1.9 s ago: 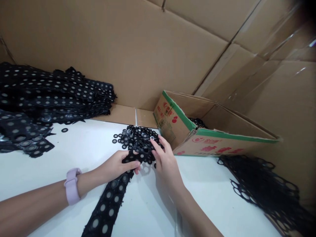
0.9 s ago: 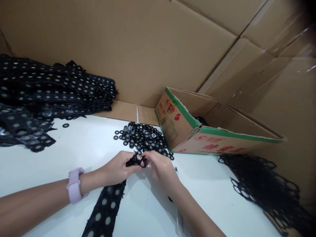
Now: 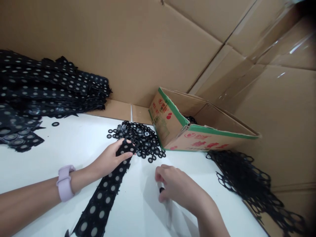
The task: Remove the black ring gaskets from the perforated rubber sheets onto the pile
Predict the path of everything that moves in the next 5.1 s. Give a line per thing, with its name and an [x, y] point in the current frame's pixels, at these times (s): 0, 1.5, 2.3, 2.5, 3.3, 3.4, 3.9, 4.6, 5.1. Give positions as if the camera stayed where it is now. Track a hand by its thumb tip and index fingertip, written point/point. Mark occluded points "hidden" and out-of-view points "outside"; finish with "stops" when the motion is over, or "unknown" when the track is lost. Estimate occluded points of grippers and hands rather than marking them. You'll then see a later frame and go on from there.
perforated black rubber strip: [108, 190] [107, 189] [106, 185] [107, 185] [108, 178] [110, 177] [114, 177] [114, 174] [117, 171]
black ring gasket: [162, 190] [159, 134] hidden hidden hidden hidden hidden hidden hidden
left hand: [133, 151]/[132, 145] [134, 160]/[134, 166] [133, 161]/[136, 163] [134, 162]/[138, 162] [134, 162]/[136, 158] [134, 162]/[135, 160] [137, 166]/[136, 172] [135, 167]/[134, 168] [135, 172]/[137, 166]
right hand: [163, 194]/[159, 186] [160, 133]/[152, 135] [138, 144]/[135, 155] [152, 135]/[145, 145] [129, 154]/[127, 151] [132, 152]/[127, 153] [151, 137]/[144, 135] [131, 151]/[131, 161] [148, 139]/[145, 134]

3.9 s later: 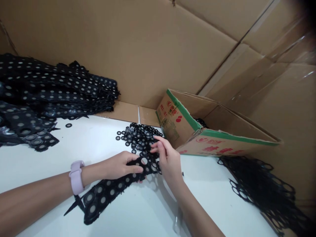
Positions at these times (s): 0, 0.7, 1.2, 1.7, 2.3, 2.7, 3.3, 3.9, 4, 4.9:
perforated black rubber strip: [124, 180] [124, 176] [127, 174] [126, 175] [133, 169] [138, 170] [135, 164] [135, 160] [135, 160] [132, 168]
left hand: [147, 170]/[146, 176] [145, 171]/[144, 171] [145, 177]/[147, 169] [145, 168]/[148, 166] [143, 166]/[144, 170] [147, 169]/[145, 173] [148, 171]/[142, 172] [145, 164]/[144, 165] [146, 165]/[145, 166] [149, 175]/[143, 167]
right hand: [161, 141]/[154, 138] [141, 155]/[141, 164] [158, 143]/[155, 137] [143, 156]/[139, 158] [142, 152]/[144, 161] [161, 140]/[153, 144] [148, 150]/[147, 154] [146, 148]/[145, 163] [154, 143]/[149, 152] [141, 160]/[131, 167]

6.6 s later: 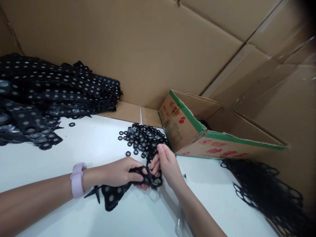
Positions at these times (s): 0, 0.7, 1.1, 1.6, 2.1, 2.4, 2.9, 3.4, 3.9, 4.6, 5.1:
perforated black rubber strip: [142, 175] [137, 163] [139, 164] [138, 165] [135, 170] [139, 166] [146, 167] [139, 164] [142, 168] [148, 162] [148, 167]
left hand: [151, 179]/[149, 181] [147, 170]/[148, 169] [148, 173]/[149, 174] [150, 169]/[150, 170] [147, 175]/[149, 175] [149, 167]/[147, 170] [151, 169]/[149, 169] [147, 167]/[145, 171] [144, 166]/[144, 175] [149, 163]/[145, 169] [150, 174]/[149, 171]
right hand: [155, 144]/[153, 154] [142, 160]/[142, 159] [146, 153]/[146, 159] [157, 141]/[154, 149] [139, 162]/[133, 158] [146, 157]/[140, 159] [158, 143]/[151, 148] [144, 159]/[139, 155] [147, 154]/[144, 164] [167, 141]/[165, 155] [161, 145]/[154, 145]

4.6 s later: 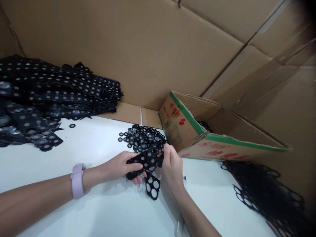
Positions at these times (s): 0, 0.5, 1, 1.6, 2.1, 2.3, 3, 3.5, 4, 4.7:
perforated black rubber strip: [148, 163] [148, 168] [142, 170] [141, 164] [134, 170] [133, 172] [144, 174] [141, 179] [140, 183] [142, 172]
left hand: [148, 165]/[145, 171] [150, 176]/[149, 173] [148, 164]/[150, 165] [143, 164]/[144, 159] [145, 174]/[138, 182] [147, 171]/[141, 182] [145, 173]/[141, 176] [145, 178]/[140, 186] [147, 184]/[144, 196] [144, 177]/[143, 184]
right hand: [167, 143]/[164, 157] [161, 147]/[154, 146] [145, 156]/[142, 155] [164, 145]/[158, 145] [143, 163]/[135, 165] [143, 166]/[134, 163] [170, 144]/[161, 146] [138, 172]/[133, 167] [145, 168]/[137, 177] [152, 160]/[143, 156]

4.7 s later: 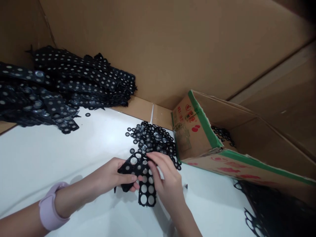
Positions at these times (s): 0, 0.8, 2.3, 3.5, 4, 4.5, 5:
perforated black rubber strip: [141, 171] [139, 173] [139, 180] [137, 169] [137, 168] [139, 168] [142, 171]
left hand: [141, 177]/[140, 182] [143, 177]/[145, 185] [140, 181]/[134, 190] [140, 180]/[142, 181] [139, 177]/[140, 180] [144, 174]/[139, 174] [144, 172]/[141, 177]
right hand: [153, 162]/[145, 156] [158, 155]/[145, 159] [148, 166]/[141, 177] [144, 169]/[135, 168] [143, 167]/[136, 167] [143, 166]/[141, 163] [143, 169]/[147, 165]

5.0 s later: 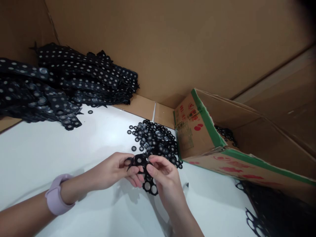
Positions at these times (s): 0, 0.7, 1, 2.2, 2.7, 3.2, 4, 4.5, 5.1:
perforated black rubber strip: [144, 168] [143, 171] [141, 171] [152, 171] [147, 174] [148, 176] [147, 180] [148, 183] [151, 176]
left hand: [146, 169]/[143, 173] [135, 160]/[134, 161] [135, 163]/[137, 166] [139, 142]/[147, 142] [141, 167]/[145, 165] [140, 162]/[145, 170] [142, 172]/[140, 187] [145, 173]/[138, 195] [139, 165]/[144, 166]
right hand: [145, 166]/[148, 162] [144, 164]/[144, 163] [140, 166]/[146, 164] [152, 161]/[157, 154] [143, 168]/[151, 159] [149, 166]/[160, 167] [142, 175]/[154, 168] [149, 177]/[160, 175] [150, 166]/[148, 164]

